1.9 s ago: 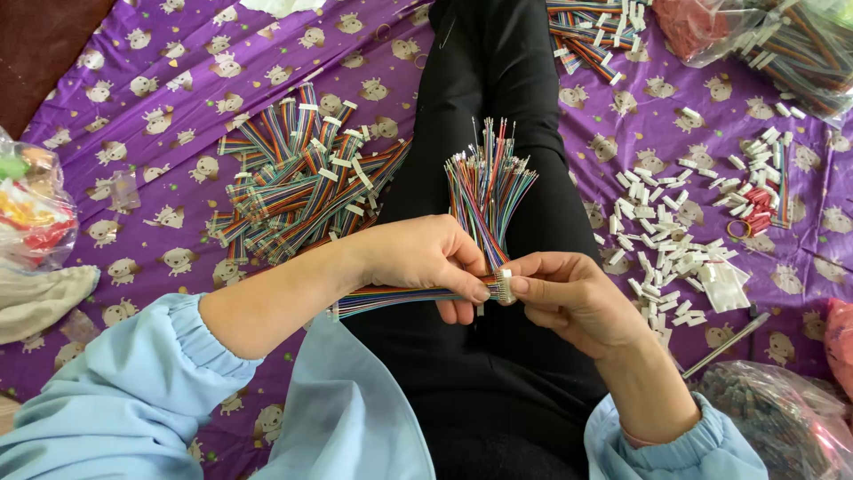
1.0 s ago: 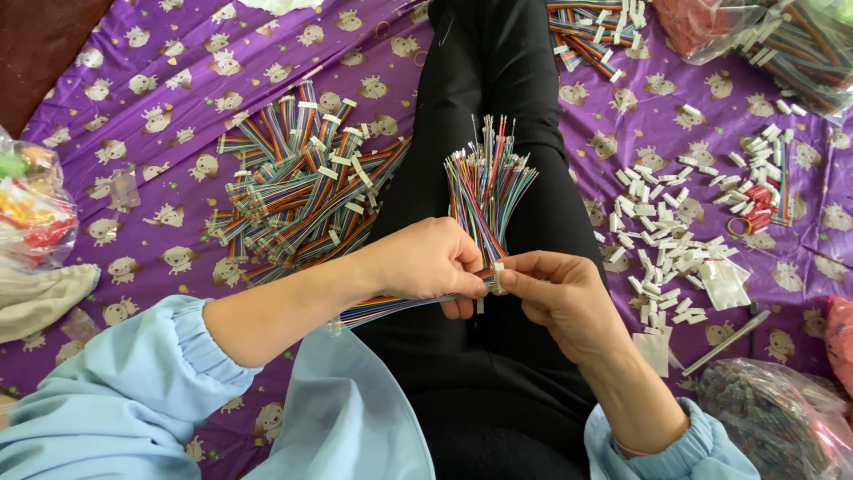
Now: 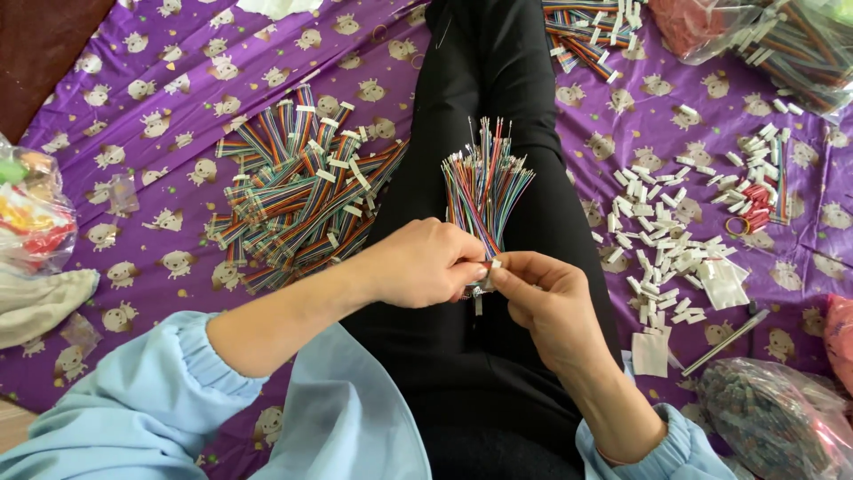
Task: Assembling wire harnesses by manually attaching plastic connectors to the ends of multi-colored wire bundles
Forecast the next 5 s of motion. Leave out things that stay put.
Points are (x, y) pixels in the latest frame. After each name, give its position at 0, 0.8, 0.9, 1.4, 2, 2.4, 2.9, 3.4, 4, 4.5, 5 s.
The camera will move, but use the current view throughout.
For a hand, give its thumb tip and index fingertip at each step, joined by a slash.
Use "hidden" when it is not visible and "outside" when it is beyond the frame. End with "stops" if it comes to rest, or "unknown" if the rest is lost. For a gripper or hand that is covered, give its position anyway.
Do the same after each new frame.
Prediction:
rainbow ribbon cable: (473, 273) (476, 257) (431, 260) (414, 250) (407, 255) (405, 255) (406, 254) (360, 261) (306, 270) stops
white plastic connector: (494, 272) (496, 263) (501, 255) (506, 251) (496, 254) (495, 251) (493, 252) (411, 243) (301, 231) stops
rainbow ribbon cable: hidden hidden hidden hidden hidden hidden hidden (490, 244) (514, 178) (494, 176) (477, 190)
left hand: (479, 270)/(468, 290) (481, 265)/(462, 276) (477, 248)/(467, 269) (487, 264)/(477, 262) (484, 264)/(474, 259) (488, 265)/(475, 259) (484, 260)/(471, 266) (345, 195)/(338, 186) (499, 237)/(511, 247) (508, 250)/(522, 266) (501, 227)/(513, 225)
right hand: (487, 271)/(488, 265) (494, 261)/(492, 258) (499, 257)/(497, 253) (506, 254)/(502, 251) (499, 262)/(494, 259) (498, 256)/(494, 253) (496, 256)/(490, 251) (492, 276)/(511, 269) (510, 269)/(506, 277) (492, 269)/(485, 289) (488, 275)/(491, 298)

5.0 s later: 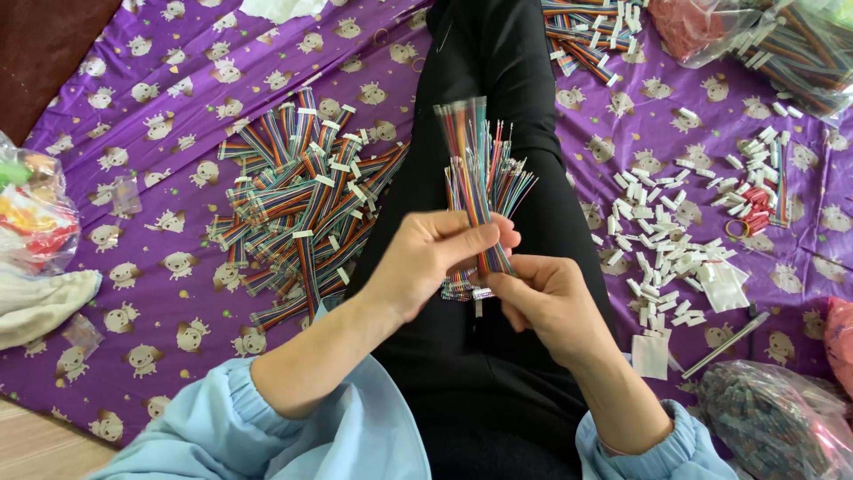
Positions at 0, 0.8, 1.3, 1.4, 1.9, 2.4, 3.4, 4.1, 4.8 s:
rainbow ribbon cable: (477, 193) (471, 289) (467, 288) (467, 288) (467, 286) (466, 293) (445, 277) (445, 289) (427, 289)
white plastic connector: hidden hidden hidden hidden hidden hidden (519, 249) (511, 263) (511, 277)
left hand: (502, 230)/(513, 228) (515, 268)/(512, 273) (517, 272)/(519, 267) (518, 271)/(519, 266) (518, 268)/(517, 268) (518, 272)/(516, 270) (495, 248)/(498, 255) (500, 272)/(503, 279) (490, 289)/(491, 290)
right hand: (489, 277)/(491, 300) (510, 227)/(500, 225) (520, 236)/(512, 229) (518, 236)/(510, 228) (522, 237)/(513, 231) (513, 220)/(492, 221) (526, 256)/(509, 223) (506, 269)/(493, 254) (519, 275)/(504, 263)

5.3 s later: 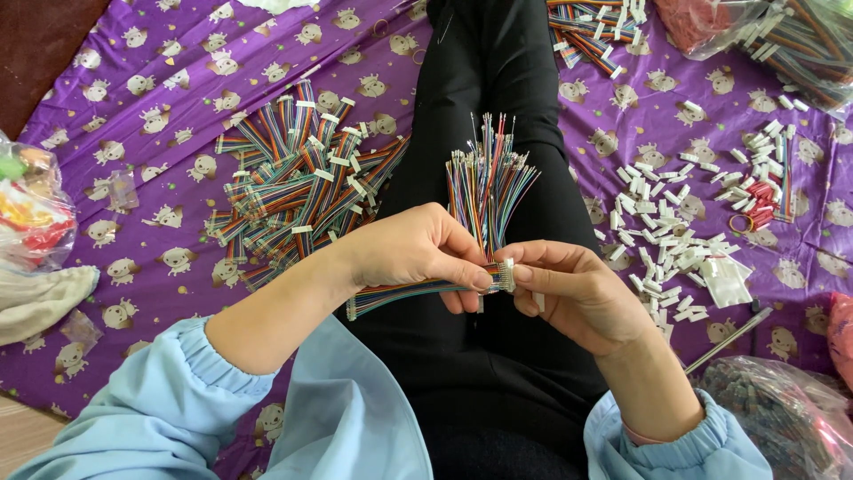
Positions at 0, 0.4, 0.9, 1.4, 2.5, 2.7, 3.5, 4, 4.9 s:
rainbow ribbon cable: (424, 287) (419, 288) (415, 282) (422, 259) (472, 236) (479, 235) (475, 246) (483, 225) (493, 238)
white plastic connector: (508, 275) (504, 273) (506, 261) (507, 252) (527, 227) (529, 231) (514, 240) stops
left hand: (491, 288)/(494, 287) (486, 289)/(490, 290) (488, 277)/(489, 278) (489, 266)/(495, 259) (505, 229)/(503, 253) (501, 226)/(495, 241) (499, 239)/(488, 268) (493, 229)/(501, 237) (489, 238)/(484, 254)
right hand: (515, 275)/(501, 258) (510, 272)/(498, 250) (507, 266)/(502, 243) (507, 261)/(507, 240) (526, 229)/(523, 215) (528, 233)/(526, 221) (508, 249)/(514, 230) (511, 237)/(514, 224) (513, 240)/(513, 230)

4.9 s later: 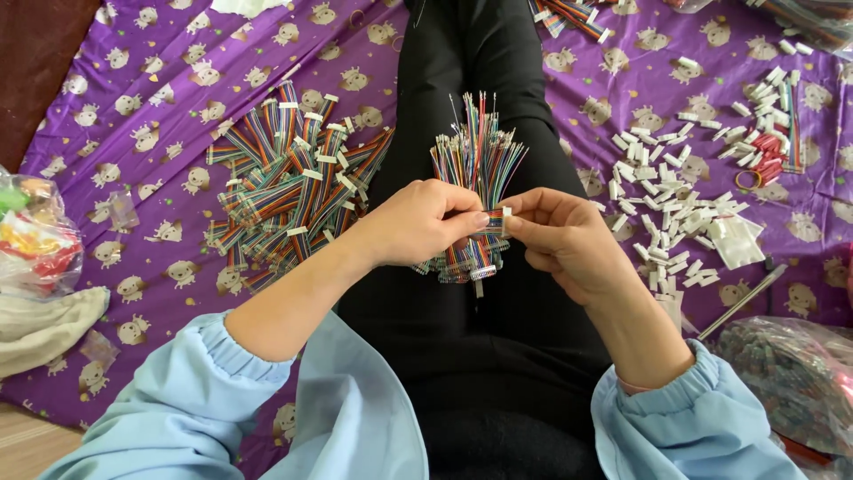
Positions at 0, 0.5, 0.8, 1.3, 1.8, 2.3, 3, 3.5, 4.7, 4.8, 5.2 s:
rainbow ribbon cable: (480, 221) (493, 225) (482, 223) (378, 227) (275, 230) stops
white plastic connector: (505, 220) (505, 227) (492, 230) (407, 218) (323, 207) stops
rainbow ribbon cable: hidden hidden hidden (463, 226) (479, 186) (481, 196) (431, 151) (432, 166) (472, 124) (470, 125) (456, 148)
thin strip of colored wires: hidden hidden hidden hidden (484, 193) (517, 167) (470, 187) (485, 181) hidden hidden hidden
left hand: (479, 221)/(476, 238) (488, 232)/(476, 251) (482, 232)/(469, 250) (445, 203)/(448, 211) (471, 196)/(467, 226) (472, 169)/(497, 166) (442, 145)/(444, 156) (444, 153)/(434, 153) (496, 201)/(518, 197) (497, 191)/(520, 185) (483, 160)/(491, 166)
right hand: (505, 221)/(505, 210) (504, 230)/(503, 221) (494, 235)/(489, 226) (451, 253)/(474, 244) (494, 197)/(495, 208) (507, 222)/(499, 241) (473, 258)/(487, 274) (490, 217)/(497, 203) (490, 222)/(488, 244) (487, 222)/(484, 240) (470, 234)/(463, 249)

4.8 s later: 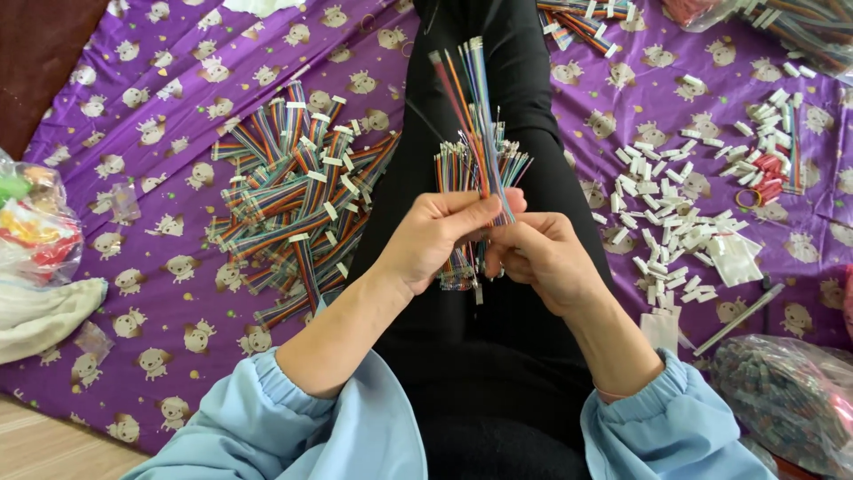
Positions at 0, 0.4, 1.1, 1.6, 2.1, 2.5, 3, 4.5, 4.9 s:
rainbow ribbon cable: (480, 136) (464, 158) (454, 254) (453, 261) (449, 266) (449, 267) (431, 245) (406, 254) (402, 256)
white plastic connector: hidden hidden hidden hidden hidden hidden (512, 233) (496, 234) (492, 236)
left hand: (505, 203)/(526, 198) (491, 172)/(499, 177) (500, 204)/(502, 209) (505, 231)/(503, 228) (498, 235)/(496, 231) (500, 233)/(498, 235) (485, 201)/(486, 214) (479, 253)/(480, 256) (475, 256)/(474, 255)
right hand: (492, 232)/(488, 250) (475, 244)/(467, 258) (520, 172)/(499, 180) (501, 185)/(493, 190) (502, 194)/(488, 209) (496, 193)/(483, 200) (520, 219)/(498, 185) (505, 234)/(493, 229) (503, 236)/(492, 230)

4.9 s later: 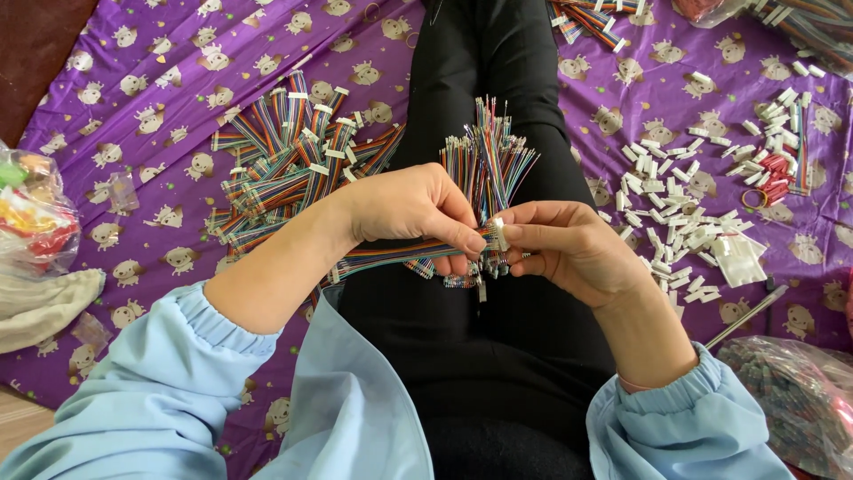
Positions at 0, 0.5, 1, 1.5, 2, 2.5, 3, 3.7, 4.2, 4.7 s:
rainbow ribbon cable: (407, 252) (402, 253) (405, 260) (475, 237) (488, 226) (479, 217) (409, 213) (327, 233) stops
white plastic connector: (498, 233) (492, 238) (485, 240) (496, 233) (499, 229) (503, 218) (507, 213) (328, 196) stops
rainbow ribbon cable: hidden hidden hidden hidden hidden hidden hidden (494, 219) (503, 156) (523, 132)
left hand: (481, 253)/(479, 252) (477, 253)/(476, 251) (474, 255)/(473, 254) (471, 248)/(471, 263) (486, 235)/(476, 259) (485, 225)/(469, 240) (487, 222)/(467, 229) (461, 213)/(458, 213) (501, 211)/(494, 219) (513, 210)/(536, 212)
right hand: (509, 233)/(498, 227) (500, 238)/(492, 232) (487, 241)/(488, 233) (494, 240)/(496, 226) (494, 234)/(493, 225) (500, 222)/(499, 216) (509, 214)/(505, 214) (506, 244)/(514, 238) (499, 238)/(494, 233) (504, 233)/(502, 249)

